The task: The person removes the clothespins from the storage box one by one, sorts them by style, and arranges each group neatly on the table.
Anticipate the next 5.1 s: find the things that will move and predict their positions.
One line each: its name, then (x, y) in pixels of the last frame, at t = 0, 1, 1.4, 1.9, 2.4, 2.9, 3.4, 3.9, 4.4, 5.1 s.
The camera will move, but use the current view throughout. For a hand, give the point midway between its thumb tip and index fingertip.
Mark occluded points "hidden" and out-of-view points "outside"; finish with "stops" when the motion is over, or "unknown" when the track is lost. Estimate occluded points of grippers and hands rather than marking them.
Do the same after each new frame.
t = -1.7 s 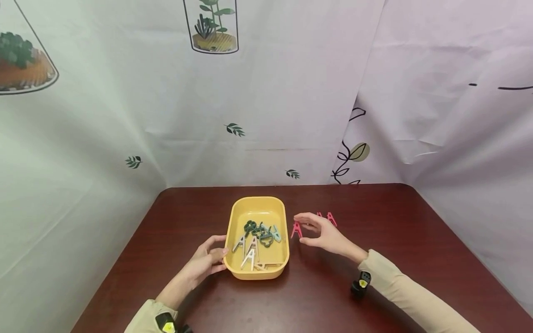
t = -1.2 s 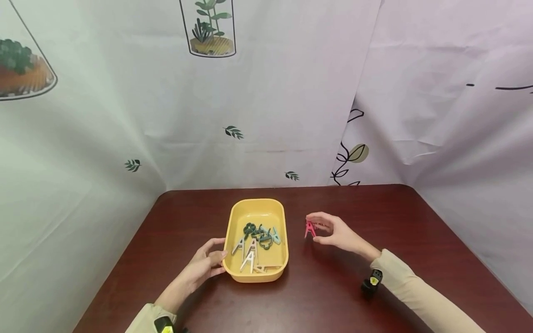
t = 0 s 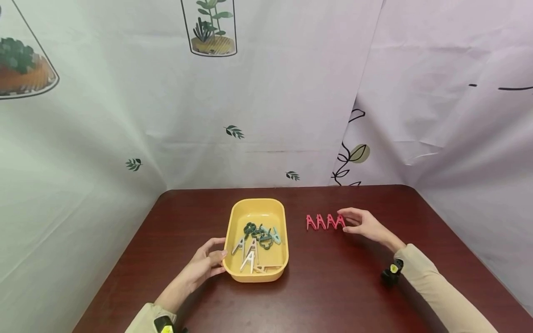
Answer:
right hand: (339, 223) (342, 224) (338, 223) (333, 219) (325, 220) (306, 221) (284, 223) (269, 230) (259, 235) (259, 239)

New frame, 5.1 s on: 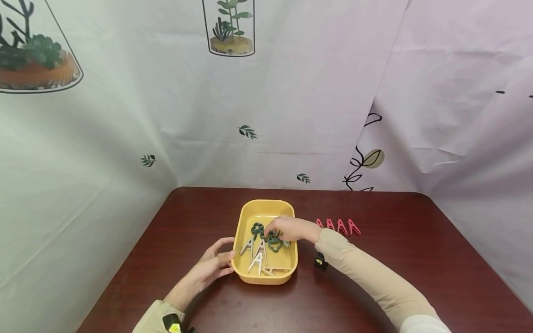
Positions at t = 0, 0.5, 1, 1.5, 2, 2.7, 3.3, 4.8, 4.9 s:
dark green flower-shaped clip: (275, 243) (274, 244) (277, 243) (272, 241) (271, 235) (284, 228) (301, 228) (325, 245) (325, 245)
right hand: (268, 240) (272, 239) (274, 238) (270, 237) (273, 238) (288, 234) (303, 238) (325, 254) (325, 255)

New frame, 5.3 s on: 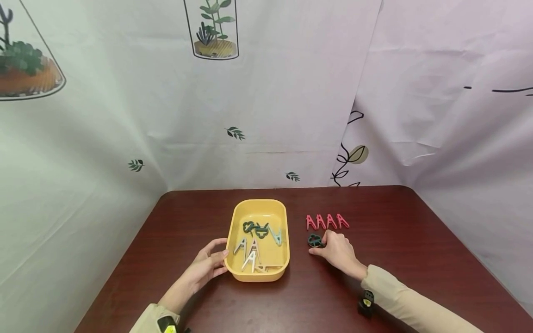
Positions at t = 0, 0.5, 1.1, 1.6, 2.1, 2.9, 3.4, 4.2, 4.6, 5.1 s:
right hand: (314, 252) (311, 252) (311, 238) (303, 232) (287, 228) (263, 230) (256, 227) (244, 227) (241, 231) (240, 226)

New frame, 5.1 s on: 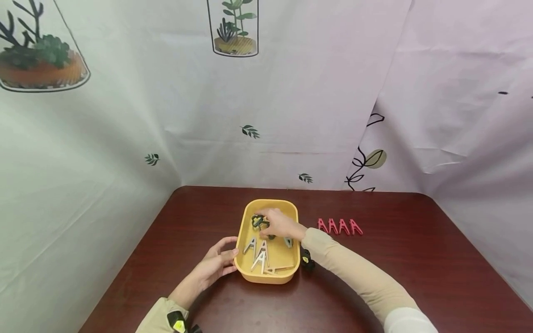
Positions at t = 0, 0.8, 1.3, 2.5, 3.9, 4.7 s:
dark green flower-shaped clip: (258, 222) (265, 215) (276, 215) (310, 225) (341, 239) (346, 245)
right hand: (251, 225) (260, 220) (270, 220) (304, 231) (335, 242) (341, 249)

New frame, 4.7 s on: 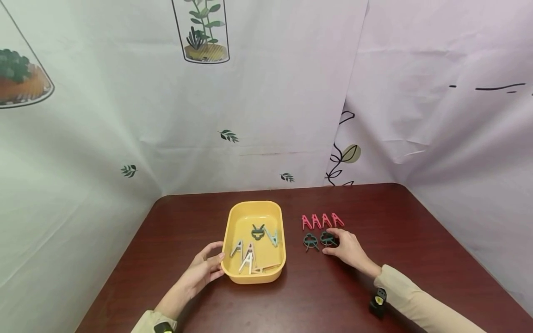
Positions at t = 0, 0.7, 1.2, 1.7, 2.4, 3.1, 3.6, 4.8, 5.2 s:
dark green flower-shaped clip: (258, 232) (258, 232) (258, 232) (258, 232) (258, 232) (258, 232) (254, 235) (262, 226) (272, 221)
right hand: (323, 243) (321, 231) (300, 223) (280, 223) (260, 225) (251, 226) (251, 234) (263, 226) (274, 224)

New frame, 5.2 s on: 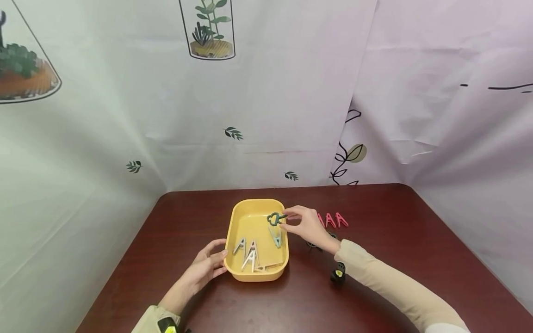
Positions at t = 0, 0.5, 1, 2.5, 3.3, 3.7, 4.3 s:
dark green flower-shaped clip: (275, 219) (292, 221) (312, 221) (350, 236) stops
right hand: (277, 222) (292, 227) (314, 229) (351, 242) (348, 232) (334, 227) (300, 223)

